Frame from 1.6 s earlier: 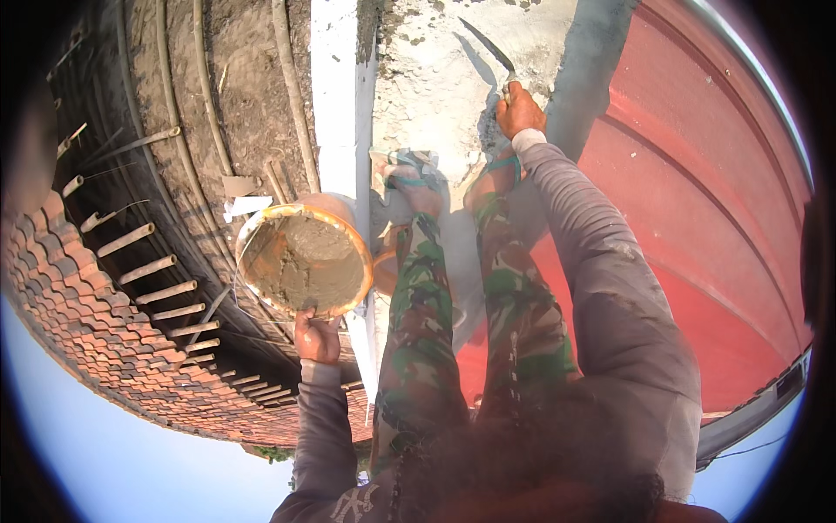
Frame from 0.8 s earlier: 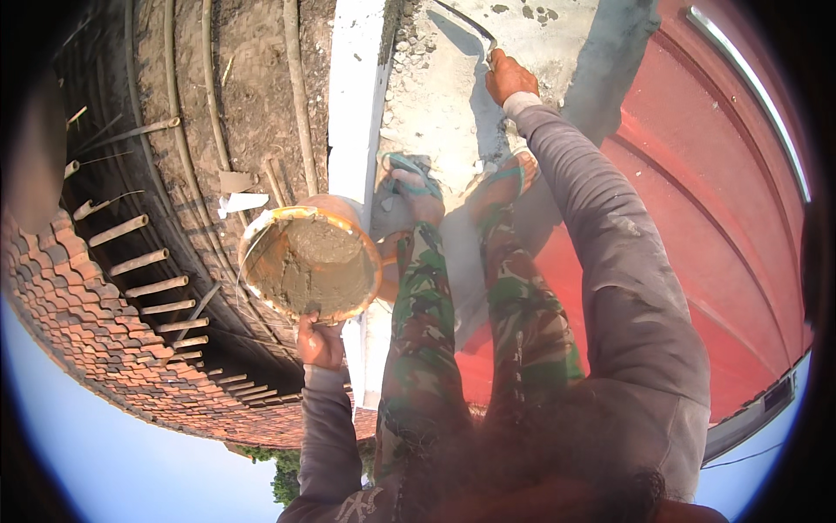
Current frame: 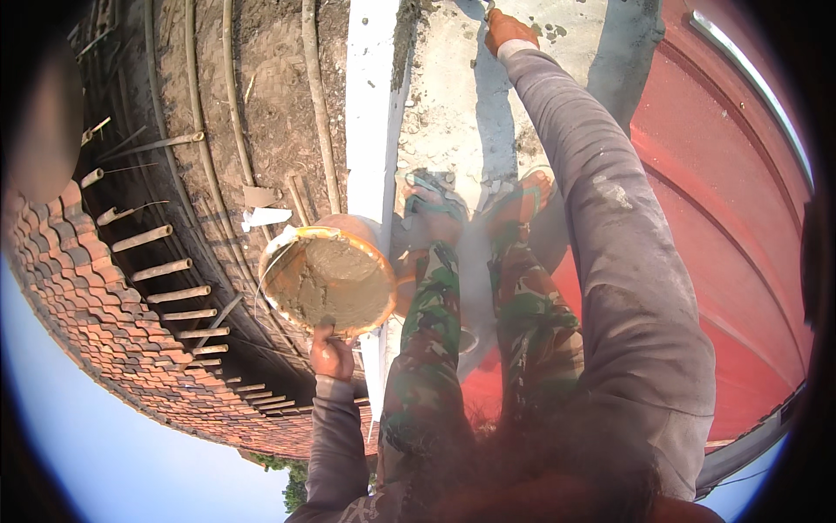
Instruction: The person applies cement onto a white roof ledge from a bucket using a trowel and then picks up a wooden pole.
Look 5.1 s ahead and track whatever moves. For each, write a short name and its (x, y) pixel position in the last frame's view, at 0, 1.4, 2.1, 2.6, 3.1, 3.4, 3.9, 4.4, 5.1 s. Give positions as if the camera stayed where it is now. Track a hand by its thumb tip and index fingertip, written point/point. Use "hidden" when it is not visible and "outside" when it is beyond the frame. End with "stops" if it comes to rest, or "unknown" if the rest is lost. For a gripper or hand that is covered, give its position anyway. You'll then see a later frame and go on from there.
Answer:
orange bucket of mortar: (328, 278) (322, 279) (326, 262) (286, 340) (316, 360) (327, 289) (334, 260) (553, 367) (684, 305)
trowel with wooden handle: (490, 5) (563, 109) (607, 177) (720, 230) hidden hidden hidden hidden (387, 154)
left hand: (327, 331)/(327, 317) (316, 328)/(318, 315) (319, 310)/(324, 302) (335, 383)/(313, 378) (363, 400)/(347, 395) (339, 340)/(351, 316) (353, 315)/(378, 290) (613, 385)/(607, 365) (719, 298)/(709, 287)
right hand: (495, 33)/(496, 25) (545, 157)/(555, 155) (585, 224)/(598, 209) (704, 265)/(696, 264) unknown

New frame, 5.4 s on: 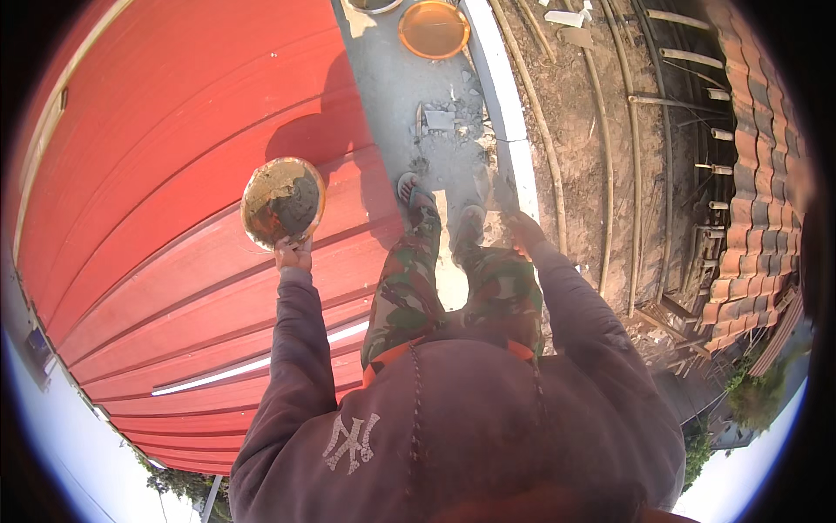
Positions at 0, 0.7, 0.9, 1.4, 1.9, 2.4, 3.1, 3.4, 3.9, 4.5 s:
orange bucket of mortar: (283, 204) (286, 191) (287, 189) (279, 166) (278, 148) (285, 150) (288, 151) (290, 149) (287, 151) (284, 153)
trowel with wooden handle: (507, 199) (440, 173) (447, 160) (451, 111) (430, 101) (411, 44) outside outside (380, 43) (386, 100)
cement-stained bucket with wire handle: (375, 4) (375, 4) (375, 4) (375, 4) (375, 4) (375, 4) (375, 4) outside (365, 51) (377, 56)
white rectangular block piece: (439, 119) (439, 119) (439, 119) (426, 91) (401, 93) stops
left hand: (286, 234)/(288, 224) (300, 222)/(293, 212) (300, 218)/(292, 208) (290, 195)/(285, 188) (289, 170)/(291, 163) (296, 173)/(299, 166) (300, 178)/(306, 171) (302, 177)/(307, 170) (298, 178)/(303, 171) (295, 175)/(300, 170)
right hand: (507, 225)/(506, 223) (451, 183)/(456, 186) (460, 169)/(465, 172) (463, 130)/(473, 130) (453, 111)/(459, 113) (436, 45)/(444, 50) (376, 14)/(378, 11) (374, 5)/(375, 4) (389, 74)/(391, 71) (387, 123)/(395, 121)

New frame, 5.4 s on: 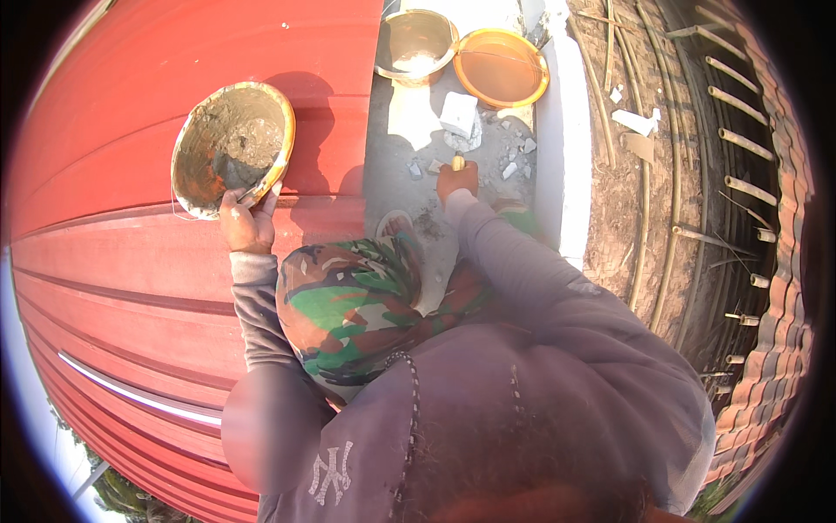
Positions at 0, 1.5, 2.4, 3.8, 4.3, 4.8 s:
trowel with wooden handle: (461, 136) (474, 186) (420, 64) (440, 206) (480, 188) (520, 178)
right hand: (445, 166)/(459, 165) (473, 215)/(485, 213) (425, 100)/(425, 105) (456, 239)/(462, 237) (480, 221)/(492, 221) (504, 201)/(513, 206)

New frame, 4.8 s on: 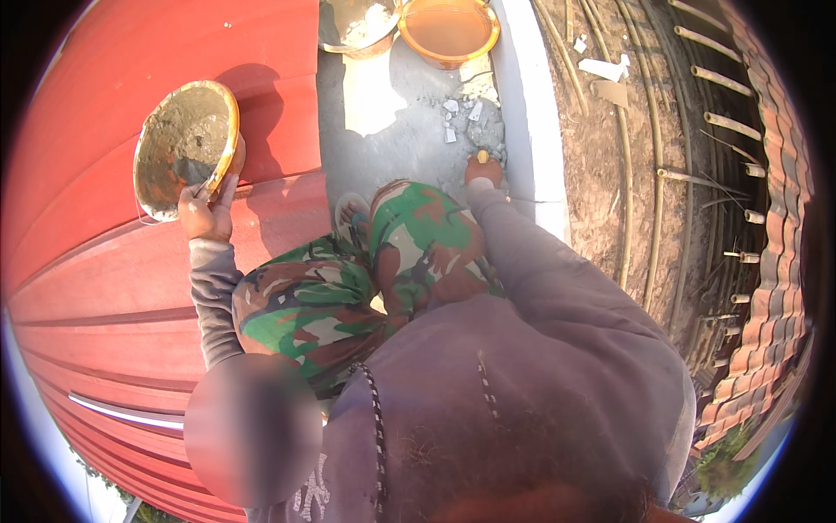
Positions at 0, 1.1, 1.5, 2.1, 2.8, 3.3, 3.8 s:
trowel with wooden handle: (485, 133) (365, 19) (441, 116) (459, 84) (459, 145) (481, 126) (433, 89)
right hand: (471, 159)/(481, 163) (371, 45)/(367, 53) (435, 152)/(433, 162) (451, 102)/(440, 109) (457, 176)/(472, 178) (475, 157)/(490, 161) (441, 135)/(454, 132)

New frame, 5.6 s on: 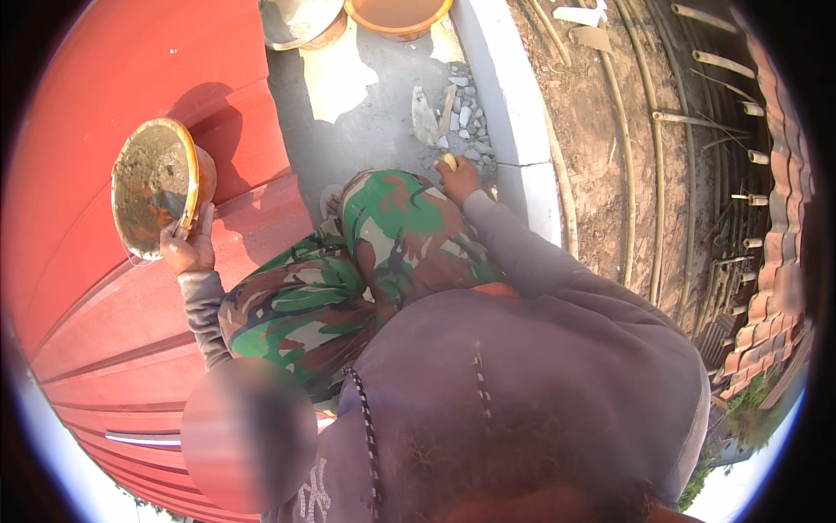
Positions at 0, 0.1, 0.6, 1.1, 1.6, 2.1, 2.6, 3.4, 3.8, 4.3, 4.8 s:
trowel with wooden handle: (425, 119) (433, 156) (489, 231) (468, 160) (425, 96) outside (353, 156) (447, 106) (410, 93) (324, 2) (394, 91)
short wooden stick: (447, 109) (447, 109) (447, 109) (447, 109) (417, 74) outside stops
right hand: (439, 162)/(446, 170) (452, 201)/(464, 198) (487, 275)/(498, 271) (466, 186)/(477, 183) (435, 139)/(441, 140) (336, 29)/(344, 21) (385, 175)/(385, 171) (445, 136)/(452, 137) (414, 124)/(418, 125) (344, 35)/(356, 23) (400, 124)/(403, 130)

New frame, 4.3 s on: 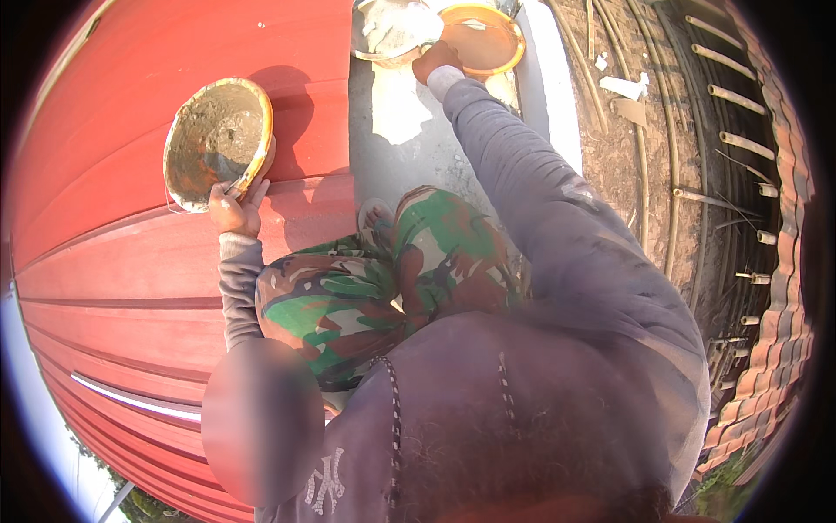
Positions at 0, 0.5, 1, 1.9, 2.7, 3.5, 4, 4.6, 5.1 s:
trowel with wooden handle: (418, 26) (455, 126) (504, 135) (416, 19) (499, 123) (479, 203) (504, 167) (410, 47) (417, 139)
right hand: (428, 62)/(440, 54) (453, 158)/(454, 164) (496, 153)/(500, 158) (418, 62)/(427, 54) (490, 137)/(481, 142) (480, 235)/(487, 232) (501, 202)/(509, 203) (427, 76)/(433, 83) (439, 170)/(440, 173)

